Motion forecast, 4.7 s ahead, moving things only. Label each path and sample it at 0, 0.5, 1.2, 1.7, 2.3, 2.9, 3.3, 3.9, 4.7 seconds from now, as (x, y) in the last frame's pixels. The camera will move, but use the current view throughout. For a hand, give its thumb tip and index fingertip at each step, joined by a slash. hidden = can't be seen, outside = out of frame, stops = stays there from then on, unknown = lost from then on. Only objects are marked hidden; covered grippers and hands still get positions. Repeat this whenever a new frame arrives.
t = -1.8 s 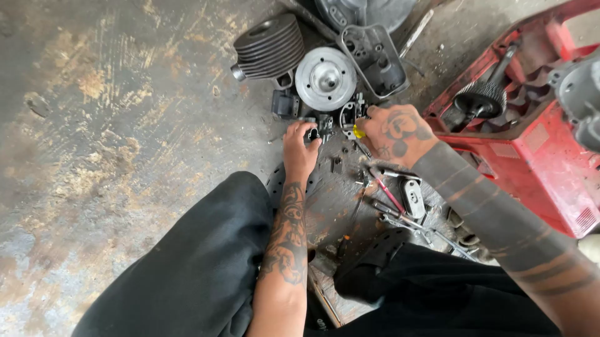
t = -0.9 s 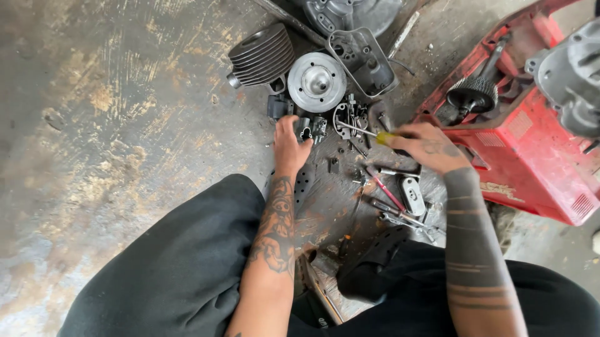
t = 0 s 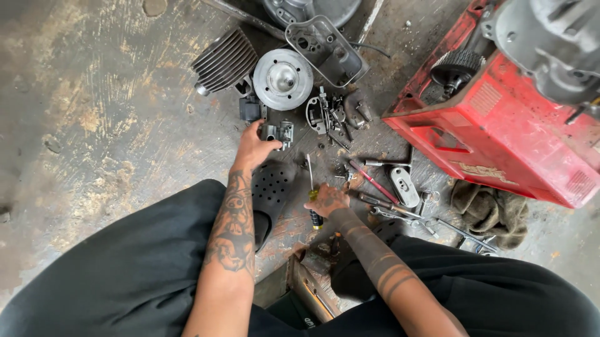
yellow and black screwdriver: (313, 192) (283, 212) stops
grey metal carburetor: (277, 134) (297, 88) (573, 283) (473, 148) (443, 188) (405, 177) (394, 197) (425, 264) (319, 197)
left hand: (281, 148)/(264, 124) (288, 121)/(281, 50) unknown
right hand: (308, 202)/(324, 188) (315, 118)/(314, 77) (480, 314)/outside (558, 165)/outside (515, 200)/(533, 70) (509, 232)/(503, 125) (491, 267)/(496, 154) (515, 277)/(512, 167) (368, 250)/(387, 180)

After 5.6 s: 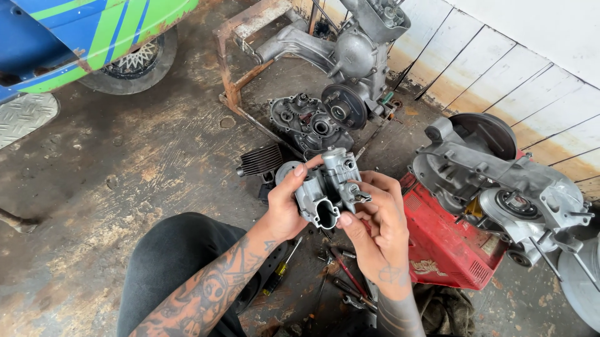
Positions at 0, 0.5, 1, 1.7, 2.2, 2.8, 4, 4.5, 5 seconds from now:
left hand: (299, 167)/(330, 158) (315, 186)/(334, 148) (319, 190)/(332, 149) (318, 179)/(337, 163) (320, 175)/(341, 170) (320, 178)/(341, 165) (328, 196)/(333, 147) (337, 216)/(337, 158) (334, 215)/(338, 157)
right hand: (342, 217)/(352, 185) (351, 207)/(357, 185) (367, 209)/(378, 196) (368, 217)/(376, 204) (367, 216)/(373, 206) (368, 219)/(375, 207) (376, 202)/(382, 181) (379, 203)/(381, 187) (379, 204)/(381, 188)

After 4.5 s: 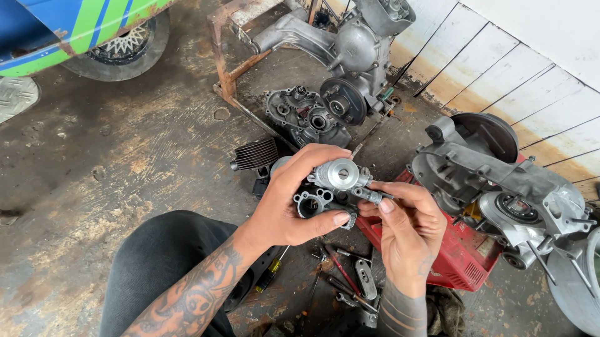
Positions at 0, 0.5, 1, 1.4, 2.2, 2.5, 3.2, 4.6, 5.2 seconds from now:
grey metal carburetor: (333, 192) (332, 192) (331, 191) (335, 195) (338, 203) (343, 204) (343, 206) (350, 203) (354, 191)
left hand: (347, 218)/(348, 157) (343, 218)/(349, 157) (343, 217)/(348, 156) (347, 221)/(352, 158) (347, 227)/(354, 167) (349, 229)/(358, 171) (347, 229)/(355, 171) (356, 227)/(359, 170) (351, 187)/(362, 157)
right hand: (386, 204)/(389, 188) (387, 206)/(389, 189) (386, 207)/(389, 189) (386, 207)/(390, 187) (385, 207)/(387, 188) (386, 210)/(387, 189) (386, 213)/(383, 189) (363, 207)/(388, 180) (324, 220)/(367, 164)

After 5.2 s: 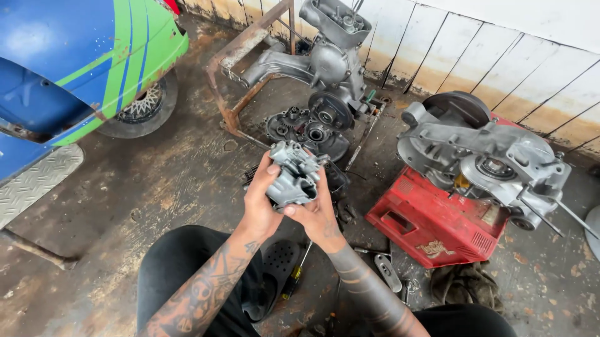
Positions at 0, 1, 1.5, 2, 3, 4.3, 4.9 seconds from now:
grey metal carburetor: (293, 175) (368, 189) (380, 195) (362, 181) (298, 207) (294, 230) (294, 232)
left hand: (280, 170)/(290, 146) outside (215, 318)/(209, 319) outside (268, 230)/(279, 184) (290, 221)/(298, 209) (287, 226)/(294, 211)
right hand: (271, 203)/(311, 153) (371, 200)/(355, 169) (389, 202)/(365, 174) (369, 190)/(351, 158) (274, 222)/(308, 179) (295, 274)/(303, 233) (295, 275)/(303, 239)

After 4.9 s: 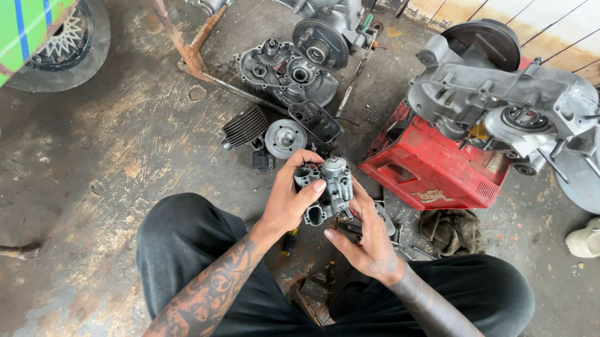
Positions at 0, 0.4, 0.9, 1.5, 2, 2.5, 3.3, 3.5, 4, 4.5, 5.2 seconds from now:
grey metal carburetor: (325, 190) (326, 190) (335, 201) (340, 204) (339, 190) (315, 179) (331, 176) (325, 176) (333, 186) (329, 177) (328, 180)
left hand: (322, 185)/(321, 165) (325, 186)/(322, 165) (339, 217)/(326, 174) (347, 217)/(335, 172) (348, 205)/(331, 157) (297, 157)/(322, 166) (349, 191)/(316, 166) (350, 200)/(308, 162) (350, 203)/(315, 174) (342, 196)/(311, 159) (322, 169)/(319, 171)
right hand: (329, 236)/(336, 196) (331, 234)/(337, 193) (334, 233)/(351, 180) (362, 215)/(350, 178) (366, 192)/(347, 177) (355, 210)/(352, 182) (356, 193)/(358, 180) (361, 191)/(364, 193) (364, 193)/(367, 198) (357, 197)/(360, 203) (341, 196)/(348, 173)

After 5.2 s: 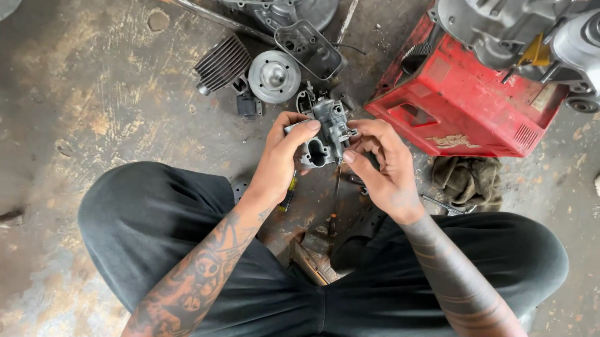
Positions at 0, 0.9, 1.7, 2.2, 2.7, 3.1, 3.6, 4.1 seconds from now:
grey metal carburetor: (323, 135) (321, 135) (331, 146) (344, 140) (313, 124) (319, 132) (327, 136) (334, 139)
left hand: (315, 122)/(312, 122) (312, 117)/(313, 125) (316, 136)/(332, 114) (340, 158)/(336, 109) (327, 155)/(293, 95) (329, 159)/(297, 112) (335, 164)/(306, 122) (338, 168)/(321, 120)
right hand: (340, 155)/(348, 125) (337, 157)/(346, 138) (305, 191)/(354, 113) (320, 181)/(365, 101) (360, 143)/(353, 133) (364, 153)/(360, 138) (348, 148)/(363, 137) (354, 160)/(356, 142)

